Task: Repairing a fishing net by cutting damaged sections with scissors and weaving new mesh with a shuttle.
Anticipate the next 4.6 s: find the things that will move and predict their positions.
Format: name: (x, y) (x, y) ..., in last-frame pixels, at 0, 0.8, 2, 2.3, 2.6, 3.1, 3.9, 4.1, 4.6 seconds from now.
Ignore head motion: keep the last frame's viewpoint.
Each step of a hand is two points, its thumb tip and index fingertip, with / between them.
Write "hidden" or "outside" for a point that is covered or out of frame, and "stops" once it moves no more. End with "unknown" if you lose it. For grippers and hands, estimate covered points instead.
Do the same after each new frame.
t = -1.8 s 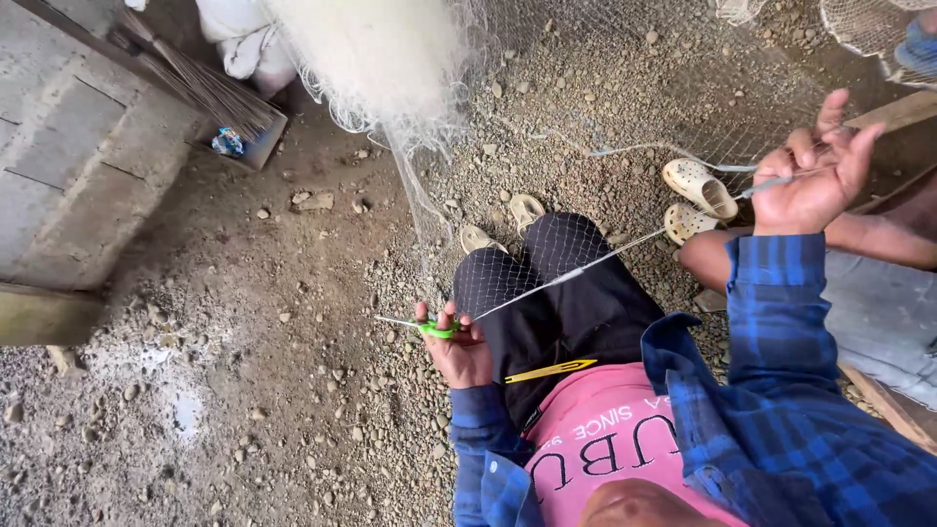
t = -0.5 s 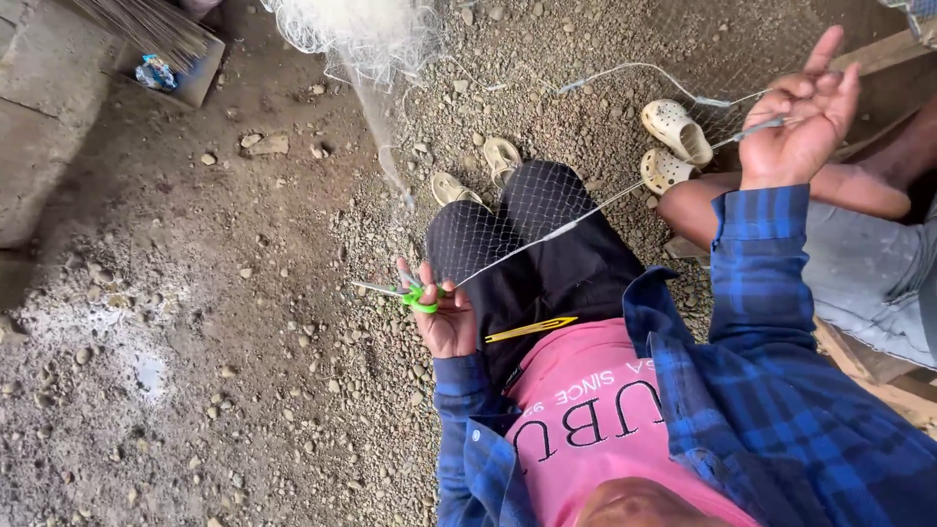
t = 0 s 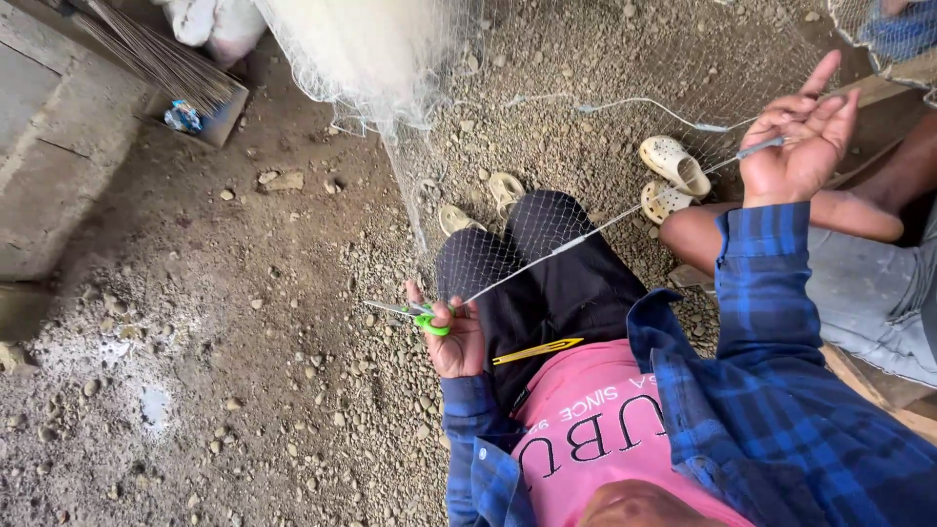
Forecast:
green-handled scissors: (416, 315) (376, 327) (383, 324) (379, 326) (372, 330) (359, 330) (347, 321) (345, 321) (355, 302)
white fishing net: (553, 202) (519, 214) (521, 222) (520, 225) (507, 220) (489, 226) (483, 233) (482, 219) (481, 225)
left hand: (438, 314)/(407, 281) (399, 314)/(364, 294) (400, 309)/(383, 298) (397, 310)/(386, 307) (384, 313)/(370, 308) (376, 312)/(350, 305) (365, 306)/(339, 299) (364, 305)/(338, 299) (364, 290)/(350, 282)
right hand: (861, 97)/(848, 109) (773, 125)/(744, 112) (727, 158)/(742, 103) (713, 159)/(722, 105) (670, 174)/(658, 137) (601, 211)/(579, 188) (579, 216)/(580, 215) (580, 216)/(576, 214) (577, 224)/(571, 226)

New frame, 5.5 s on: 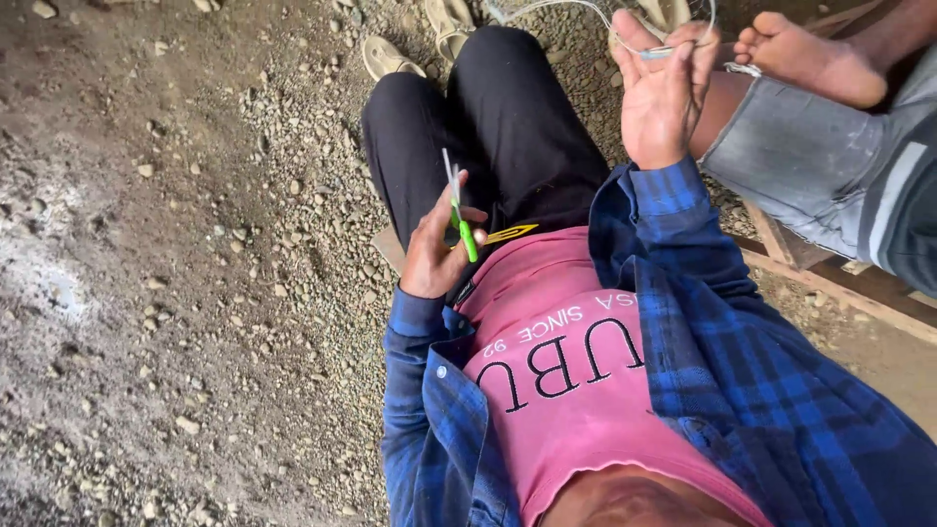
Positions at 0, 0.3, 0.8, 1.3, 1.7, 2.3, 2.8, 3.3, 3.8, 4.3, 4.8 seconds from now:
green-handled scissors: (458, 214) (468, 225) (475, 220) (485, 123) (343, 146) (304, 198) (301, 193) (305, 189) (432, 189) (514, 180) (508, 179)
white fishing net: (615, 21) (652, 16) (609, 46) (600, 73) (517, 86) (464, 101) (459, 98) (462, 97) (546, 69) (544, 76) (543, 79)
left hand: (486, 236)/(465, 175) (500, 248)/(472, 191) (495, 239)/(469, 198) (476, 126)/(501, 101) (337, 139)/(333, 116) (315, 191)/(294, 175) (314, 185)/(295, 172) (315, 182)/(298, 169) (453, 195)/(421, 153) (500, 195)/(498, 156) (493, 197)/(491, 153)
right hand: (689, 51)/(673, 43) (752, 24)/outside (716, 34)/(696, 20) (701, 57)/(679, 46) (739, 57)/(726, 41) (704, 38)/(685, 33) (707, 42)/(685, 34) (696, 52)/(675, 43) (652, 84)/(630, 77) (639, 98)/(620, 92) (630, 104)/(611, 97)

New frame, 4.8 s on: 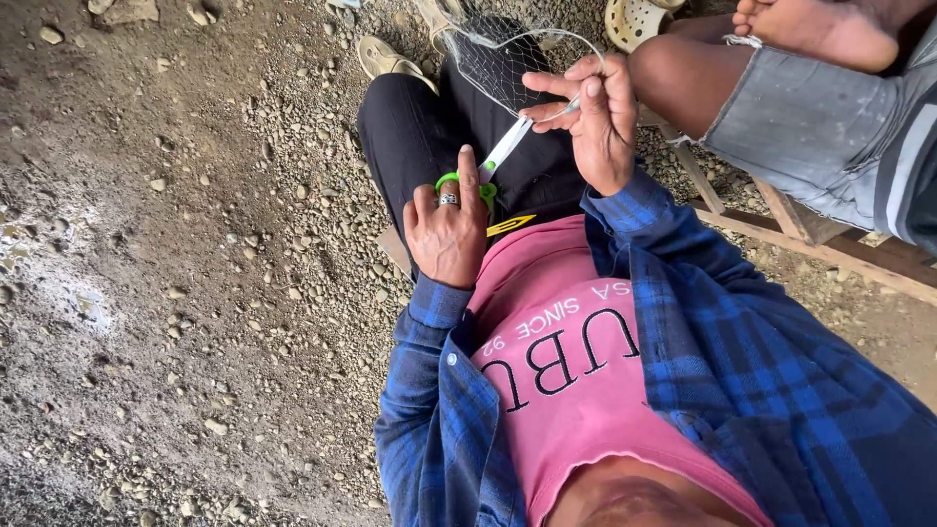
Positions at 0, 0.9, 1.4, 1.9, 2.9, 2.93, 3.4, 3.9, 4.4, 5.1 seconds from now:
green-handled scissors: (485, 170) (487, 173) (498, 133) (470, 139) (532, 188) (531, 188) (526, 192) (504, 175) (379, 229) (382, 243)
white fishing net: (505, 66) (506, 71) (486, 70) (502, 76) (497, 69) (497, 69) (500, 66) (500, 52) (500, 55) (500, 74)
left hand: (472, 189)/(463, 145) (507, 203)/(492, 164) (504, 154)/(486, 109) (495, 172)/(477, 119) (529, 216)/(564, 191) (530, 217)/(563, 192) (529, 224)/(554, 201) (496, 187)/(484, 155) (386, 241)/(366, 230) (391, 260)/(375, 253)
right hand: (595, 84)/(577, 79) (579, 90)/(561, 80) (559, 108)/(542, 91) (570, 103)/(552, 87) (575, 102)/(561, 82) (575, 102)/(560, 83) (581, 96)/(564, 77) (577, 85)/(559, 70) (588, 73)/(571, 57) (584, 70)/(567, 52)

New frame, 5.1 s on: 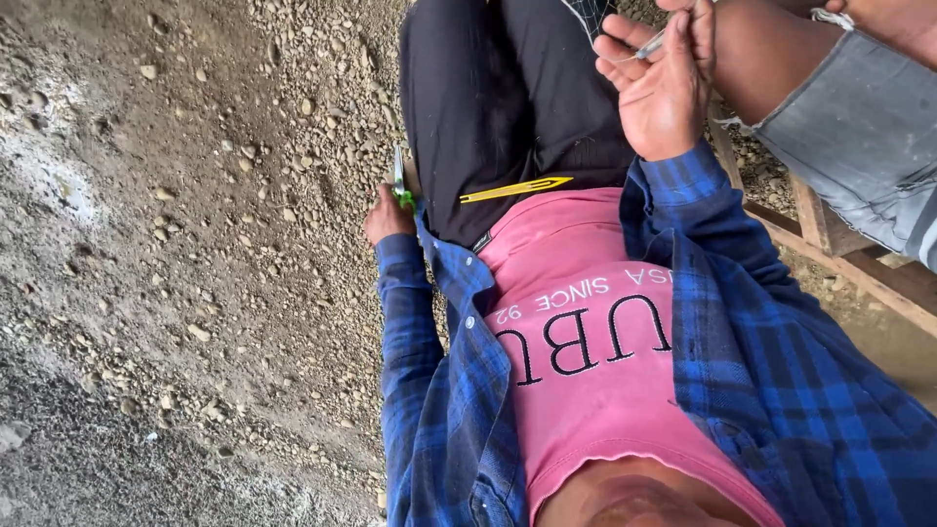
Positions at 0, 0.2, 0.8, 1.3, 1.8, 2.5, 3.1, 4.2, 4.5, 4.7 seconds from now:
green-handled scissors: (400, 187) (416, 185) (422, 136) (513, 168) stops
yellow netting shuttle: (515, 189) (515, 189) (515, 189) (522, 192) (419, 146) (413, 176) (398, 179) (442, 153) (475, 145) (473, 150)
white fishing net: (589, 15) (578, 16) (571, 1) (563, 1) (546, 12) (450, 70) (431, 92) (476, 62) (465, 66) (463, 65)
left hand: (404, 207)/(388, 197) (418, 205)/(407, 191) (429, 164)/(414, 134) (514, 194)/(515, 176) (446, 139)/(480, 127) (400, 145)/(408, 140) (388, 147)/(396, 139) (434, 167)/(442, 134) (462, 164)/(464, 139) (489, 160)/(499, 124)
right hand: (689, 26)/(674, 1) (681, 28)/(664, 6) (692, 28)/(674, 12) (690, 29)/(672, 12) (667, 49)/(646, 35) (514, 115)/(518, 94) (485, 133)/(481, 124) (503, 143)/(513, 108) (500, 150)/(509, 107) (497, 151)/(503, 110)

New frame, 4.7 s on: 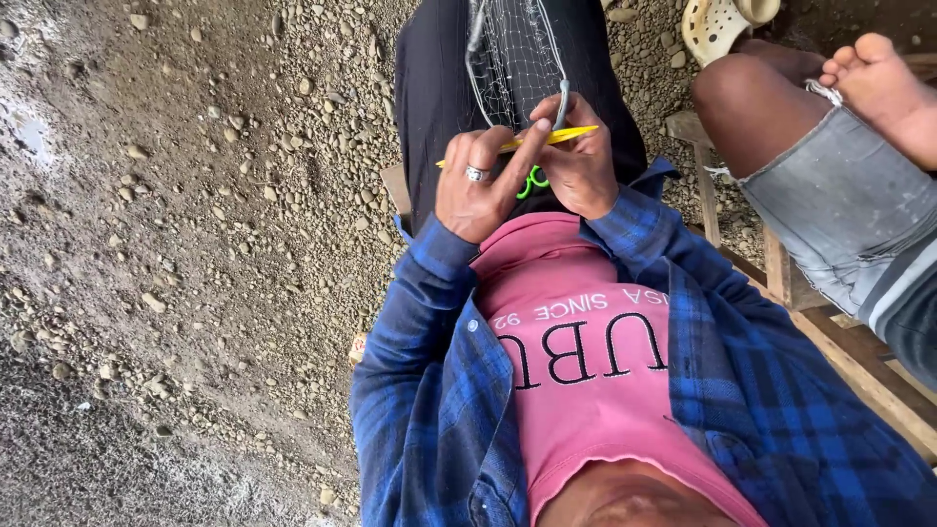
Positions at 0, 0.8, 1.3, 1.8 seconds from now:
yellow netting shuttle: (521, 143) (635, 255) stops
white fishing net: (514, 62) (505, 66) (481, 72) (481, 74)
left hand: (522, 159)/(546, 124) (619, 244)/(634, 236) (611, 246)/(630, 234) (618, 250)/(636, 236)
right hand: (529, 152)/(544, 113) (530, 128)/(531, 89) (510, 146)/(505, 96) (515, 136)/(500, 88)

